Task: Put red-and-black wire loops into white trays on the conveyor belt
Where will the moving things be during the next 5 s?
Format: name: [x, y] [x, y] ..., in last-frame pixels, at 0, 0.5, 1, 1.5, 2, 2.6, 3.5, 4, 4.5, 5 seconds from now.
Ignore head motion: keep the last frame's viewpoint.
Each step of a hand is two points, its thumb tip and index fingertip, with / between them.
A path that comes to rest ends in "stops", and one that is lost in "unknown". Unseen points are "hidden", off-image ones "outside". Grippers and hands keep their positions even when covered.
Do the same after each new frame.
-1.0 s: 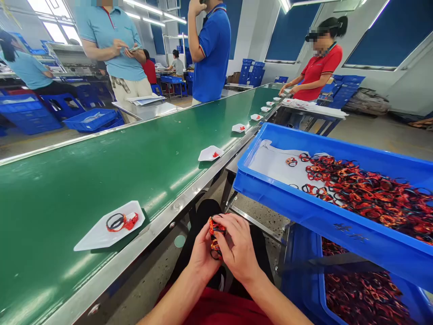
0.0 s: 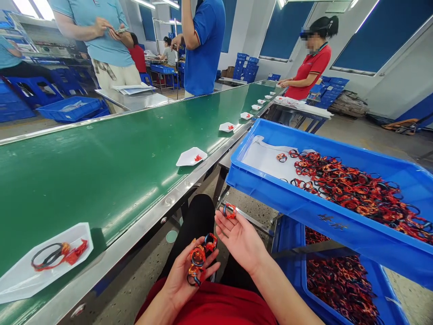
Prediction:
bunch of red-and-black wire loops: [200, 259] [198, 259] [195, 261] [190, 254] [179, 250] [184, 260] [184, 259] [184, 260] [180, 258] [175, 251]
red-and-black wire loop: [229, 211] [212, 220] [201, 223] [177, 191] outside stops
red-and-black wire loop: hidden hidden hidden hidden hidden [189, 230] [209, 214] [208, 215] [183, 176] [152, 171]
left hand: [198, 241]/[203, 239] [197, 241]/[202, 239] [193, 241]/[200, 239] [186, 238]/[193, 235] [174, 234]/[181, 230] [182, 237]/[190, 231] [184, 238]/[190, 234] [184, 238]/[191, 235] [181, 236]/[186, 234] [175, 231]/[179, 230]
right hand: [234, 210]/[222, 210] [215, 227]/[209, 215] [202, 231]/[201, 225] [177, 198]/[179, 191] [180, 207]/[175, 200] [202, 236]/[203, 209] [221, 210]/[213, 211] [219, 211]/[211, 213] [196, 174]/[192, 173] [176, 208]/[170, 195]

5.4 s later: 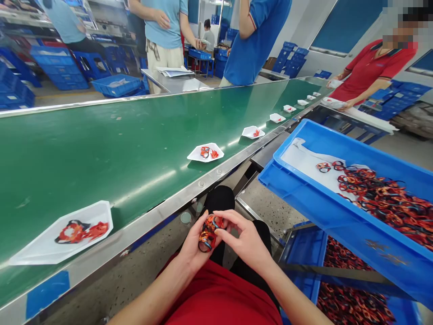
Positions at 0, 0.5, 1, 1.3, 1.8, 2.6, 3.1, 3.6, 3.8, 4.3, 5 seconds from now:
bunch of red-and-black wire loops: [209, 233] [210, 243] [210, 242] [211, 242] [210, 237] [209, 239] [209, 235] [204, 230] [206, 232] [208, 247] [208, 246]
red-and-black wire loop: hidden [228, 216] [229, 216] [227, 217] [221, 227] [213, 220] [215, 199] [204, 156] stops
left hand: [209, 213]/[214, 216] [216, 221]/[220, 220] [218, 223]/[223, 219] [221, 225]/[220, 225] [219, 221]/[216, 218] [213, 220]/[213, 218] [211, 213]/[215, 216] [198, 206]/[213, 214] [200, 206]/[217, 213] [212, 211]/[226, 217] [215, 217]/[225, 224]
right hand: [217, 230]/[212, 215] [235, 214]/[229, 207] [235, 215]/[228, 208] [233, 219]/[229, 207] [223, 234]/[230, 207] [221, 242]/[207, 231] [222, 217]/[206, 205] [215, 170]/[205, 166] [215, 219]/[206, 208] [227, 220]/[222, 212] [228, 215]/[223, 213]

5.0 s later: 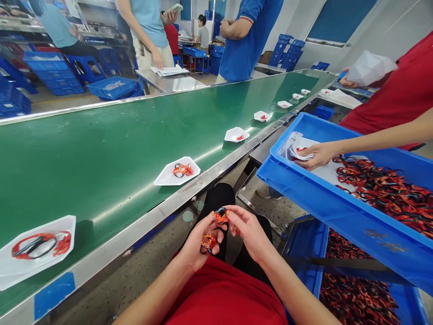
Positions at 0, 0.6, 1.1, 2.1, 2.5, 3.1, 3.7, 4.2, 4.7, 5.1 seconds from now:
red-and-black wire loop: [221, 216] [238, 212] [238, 214] [234, 207] [226, 215] [218, 214] [215, 219] [186, 181] [149, 184] [149, 184]
red-and-black wire loop: hidden [201, 237] [200, 232] [203, 224] [203, 223] [200, 227] [205, 234] [185, 223] [182, 220] [206, 213]
left hand: [215, 214]/[225, 220] [203, 209]/[210, 214] [201, 209]/[205, 213] [204, 211]/[206, 215] [202, 210]/[206, 215] [219, 221]/[219, 220] [218, 227]/[220, 228] [179, 206]/[190, 211] [172, 207]/[187, 205] [177, 208]/[200, 202]
right hand: [228, 212]/[223, 210] [238, 215]/[231, 207] [237, 214]/[230, 205] [234, 210]/[229, 203] [231, 213]/[225, 203] [226, 219]/[218, 209] [213, 222]/[212, 213] [192, 178]/[181, 174] [178, 188]/[172, 185] [205, 209]/[202, 207]

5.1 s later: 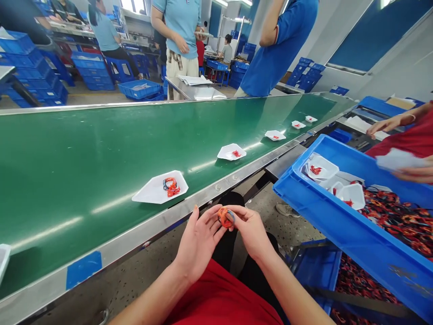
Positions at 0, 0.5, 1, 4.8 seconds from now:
red-and-black wire loop: [226, 217] [247, 210] [242, 206] [122, 198]
left hand: [200, 207]/[221, 205] [205, 207]/[225, 207] [205, 207]/[223, 208] [244, 205]/[250, 208]
right hand: [225, 212]/[222, 210] [241, 208]/[235, 204] [234, 208]/[235, 206] [244, 219]/[243, 210]

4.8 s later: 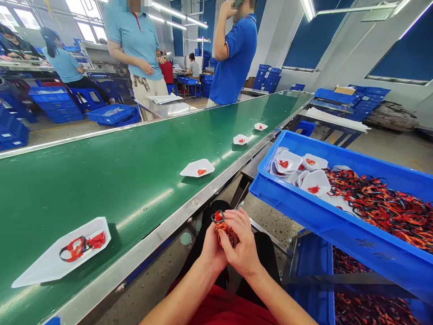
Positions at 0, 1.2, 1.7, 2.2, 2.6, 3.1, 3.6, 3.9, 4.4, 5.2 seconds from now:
bunch of red-and-black wire loops: [225, 230] [214, 243] [212, 243] [203, 243] [196, 240] [202, 241] [203, 245] [203, 247] [202, 245] [192, 241]
red-and-black wire loop: [219, 217] [240, 207] [235, 208] [174, 192] [108, 225] stops
red-and-black wire loop: hidden hidden hidden hidden hidden hidden [214, 226] [223, 219] [224, 209] [172, 183]
left hand: [223, 217]/[227, 219] [213, 228]/[219, 223] [212, 227]/[218, 222] [202, 229]/[207, 226] [194, 225]/[199, 221] [200, 227]/[207, 222] [201, 226]/[209, 220] [201, 226]/[210, 220] [201, 226]/[210, 219] [189, 222]/[200, 215]
right hand: [221, 233]/[217, 225] [245, 209]/[238, 208] [241, 211]/[233, 207] [180, 202]/[173, 199] [165, 202]/[164, 198] [212, 237]/[203, 220] [222, 231]/[222, 212] [227, 224]/[227, 209] [230, 217]/[229, 213] [198, 192]/[189, 183]

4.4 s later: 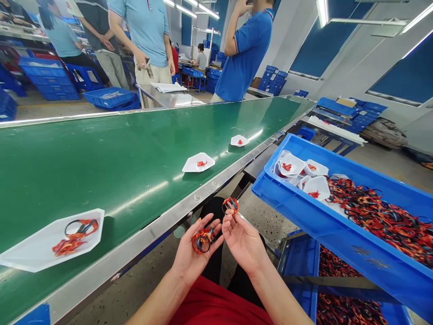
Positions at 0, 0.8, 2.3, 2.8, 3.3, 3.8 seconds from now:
bunch of red-and-black wire loops: [203, 240] [193, 235] hidden hidden hidden hidden
red-and-black wire loop: [230, 206] [177, 174] stops
red-and-black wire loop: hidden hidden [218, 181] [202, 161] stops
red-and-black wire loop: hidden hidden [198, 236] [195, 230] [212, 229] [230, 223]
left hand: [203, 221]/[211, 215] [191, 216]/[202, 209] [199, 218]/[207, 213] [194, 214]/[203, 207] [191, 214]/[213, 208] [194, 217]/[219, 209]
right hand: [234, 214]/[233, 210] [203, 186]/[195, 176] [226, 182]/[221, 176] [213, 163]/[212, 156] [214, 239]/[210, 219] [235, 227]/[224, 220]

